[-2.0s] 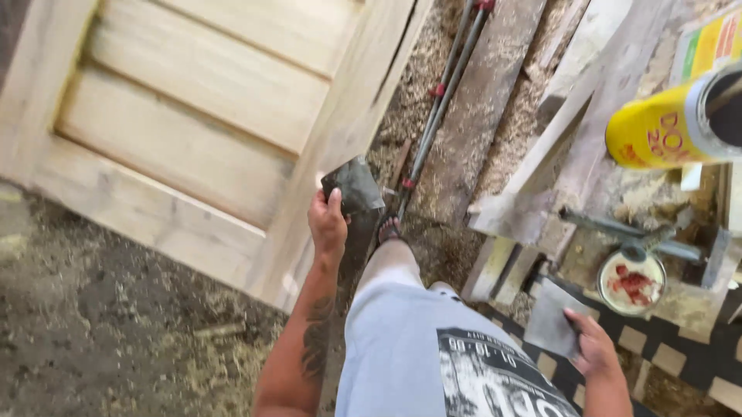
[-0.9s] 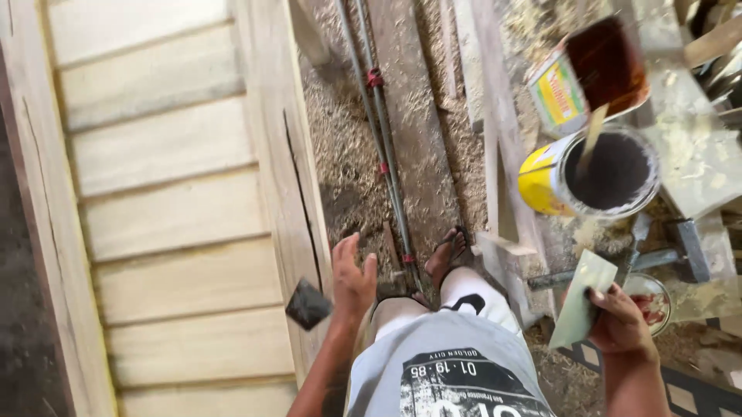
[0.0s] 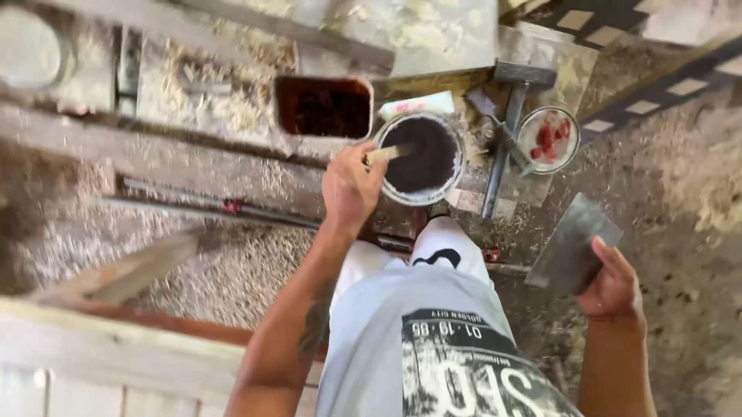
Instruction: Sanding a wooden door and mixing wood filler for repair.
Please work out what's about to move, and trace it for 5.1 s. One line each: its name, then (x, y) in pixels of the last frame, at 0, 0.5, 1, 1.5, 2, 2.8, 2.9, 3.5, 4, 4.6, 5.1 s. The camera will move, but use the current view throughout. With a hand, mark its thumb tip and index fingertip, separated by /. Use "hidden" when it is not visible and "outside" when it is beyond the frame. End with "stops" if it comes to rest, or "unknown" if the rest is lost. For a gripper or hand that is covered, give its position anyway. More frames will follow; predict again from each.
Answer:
large gray metal scraper plate: (573, 247) (550, 229) (560, 239) (569, 235) (571, 236) (575, 237) (575, 236) (563, 244) (565, 244) (555, 238) (555, 245)
wooden stirring stick: (390, 153) (398, 158) (409, 146) (393, 146) (387, 160) (394, 149) (399, 147) (420, 165) (408, 177) (382, 142) (388, 157)
left hand: (384, 155)/(367, 140) (413, 159)/(405, 150) (424, 153)/(412, 153) (413, 150)/(406, 150) (400, 144)/(394, 144) (404, 148)/(399, 138) (408, 145)/(403, 136) (430, 162)/(429, 157) (415, 176)/(412, 176) (392, 150)/(392, 144) (392, 142)/(385, 140)
right hand: (599, 243)/(579, 230) (572, 223)/(558, 208) (583, 229)/(566, 218) (590, 226)/(572, 215) (592, 226)/(575, 217) (597, 224)/(582, 218) (597, 223)/(581, 218) (583, 231)/(568, 223) (585, 232)/(571, 225) (575, 229)/(561, 219) (574, 235)/(559, 226)

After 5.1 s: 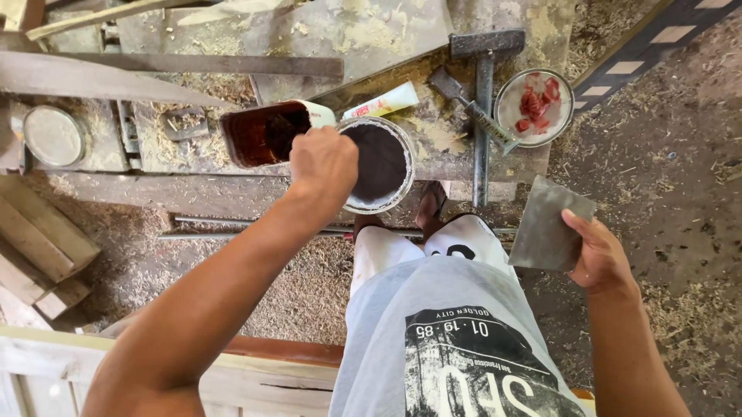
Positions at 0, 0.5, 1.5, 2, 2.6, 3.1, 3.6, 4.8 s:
large gray metal scraper plate: (551, 226) (553, 228) (468, 159) (402, 151) (416, 167) (421, 168) (434, 165) (540, 205)
wooden stirring stick: (348, 165) (362, 176) (300, 212) (276, 236) (323, 231) (310, 247) (308, 233) (367, 174)
left hand: (339, 153)/(334, 151) (342, 177)/(335, 183) (247, 251)/(265, 243) (205, 294)/(224, 277) (274, 300)/(279, 270) (252, 318)/(256, 286) (253, 299)/(270, 275) (349, 170)/(339, 176)
right hand: (569, 212)/(553, 204) (572, 217)/(559, 209) (484, 138)/(472, 126) (410, 118)/(432, 112) (436, 122)/(420, 123) (441, 130)/(451, 121) (465, 127)/(439, 126) (581, 186)/(549, 181)

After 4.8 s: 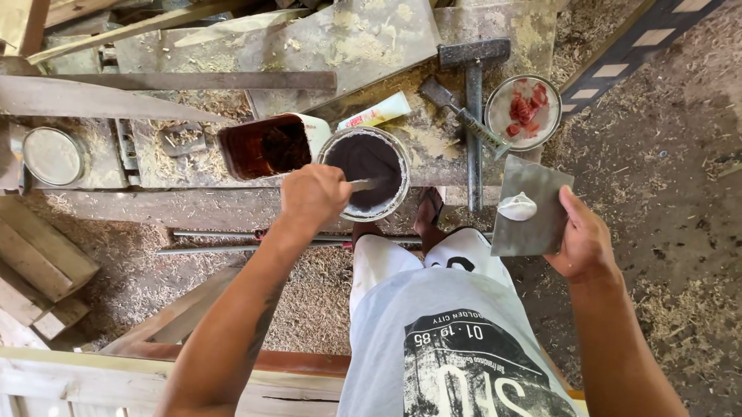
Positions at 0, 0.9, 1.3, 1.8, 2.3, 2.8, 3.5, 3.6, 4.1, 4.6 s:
large gray metal scraper plate: (531, 208) (432, 175) (362, 172) (388, 167) (396, 167) (399, 170) (396, 193) (398, 191) (393, 186) (490, 172)
wooden stirring stick: (361, 185) (274, 238) (245, 250) (286, 238) (326, 244) (311, 256) (309, 250) (301, 254) (291, 256) (300, 212)
left hand: (342, 182)/(334, 188) (212, 272)/(231, 268) (166, 293)/(185, 282) (234, 308)/(231, 285) (292, 306)/(289, 289) (257, 326)/(258, 308) (250, 304)/(261, 284) (243, 308)/(254, 287) (227, 315)/(244, 292) (248, 249)/(256, 233)
right hand: (569, 189)/(538, 185) (453, 138)/(446, 137) (374, 133)/(374, 133) (404, 128)/(408, 127) (419, 123)/(400, 126) (422, 128)/(399, 129) (415, 144)/(395, 145) (418, 142)/(397, 144) (413, 142)/(392, 148) (520, 136)/(486, 143)

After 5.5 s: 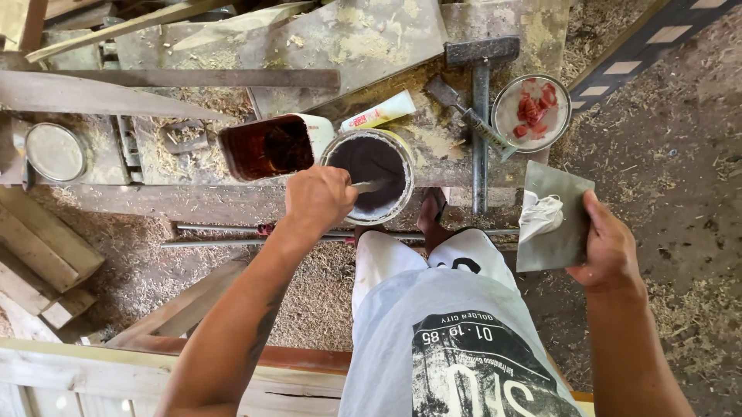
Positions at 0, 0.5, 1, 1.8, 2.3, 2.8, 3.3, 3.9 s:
large gray metal scraper plate: (554, 218) (512, 197) (438, 172) (402, 176) (406, 174) (413, 179) (408, 185) (415, 194)
wooden stirring stick: (365, 186) (318, 213) (272, 242) (297, 257) (304, 271) (330, 274) (324, 271) (305, 284)
left hand: (348, 187)/(341, 192) (262, 231)/(275, 228) (206, 283)/(221, 272) (249, 330)/(248, 313) (250, 351)/(251, 331) (293, 337)/(291, 326) (262, 356)/(261, 337) (247, 345)/(255, 324)
right hand: (594, 193)/(565, 190) (546, 165)/(514, 166) (463, 135)/(454, 141) (424, 134)/(408, 136) (429, 132)/(411, 131) (440, 135)/(417, 139) (435, 141)/(412, 141) (438, 150)/(413, 147)

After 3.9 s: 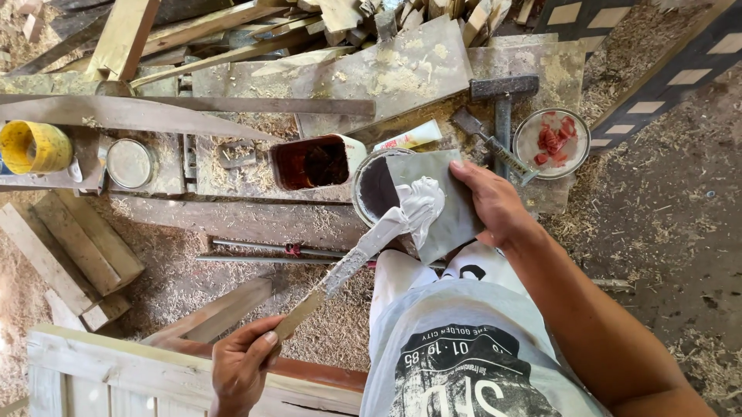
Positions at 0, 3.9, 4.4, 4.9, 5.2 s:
large gray metal scraper plate: (434, 204) hidden hidden (724, 282) (676, 275)
wooden stirring stick: (328, 285) hidden hidden (361, 193) (361, 193)
left hand: (271, 336)/(280, 318) outside outside outside outside

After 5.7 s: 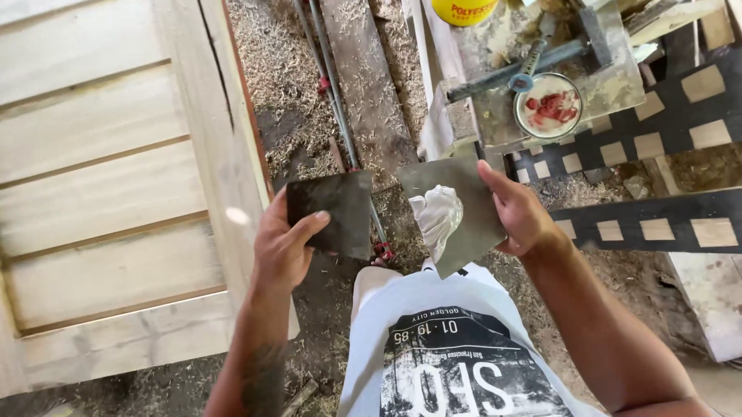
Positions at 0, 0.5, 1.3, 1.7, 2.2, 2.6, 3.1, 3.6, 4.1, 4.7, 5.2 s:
small dark metal scraper: (332, 213) (425, 166) (445, 171) (471, 187) (501, 189) (550, 208) (504, 212) (463, 187) (516, 200) (413, 206) (523, 130)
large gray metal scraper plate: (453, 213) (505, 193) (518, 204) (515, 197) (519, 170) (522, 192) (534, 191) (530, 172) (522, 166) (602, 179) (690, 242)
left hand: (315, 212)/(312, 182) (418, 165)/(416, 142) (442, 170)/(434, 146) (465, 187)/(462, 168) (490, 181)/(485, 159) (552, 223)/(564, 206) (508, 238)/(518, 236) (461, 212)/(440, 196) (516, 219)/(520, 214) (404, 222)/(399, 205) (519, 145)/(535, 122)
right hand: (484, 164)/(446, 177) (534, 143)/(496, 159) (526, 152)/(506, 176) (512, 150)/(496, 163) (525, 140)/(506, 153) (546, 149)/(508, 169) (561, 146)/(522, 161) (569, 139)/(528, 147) (566, 139)/(534, 143) (649, 150)/(609, 147) outside/(726, 229)

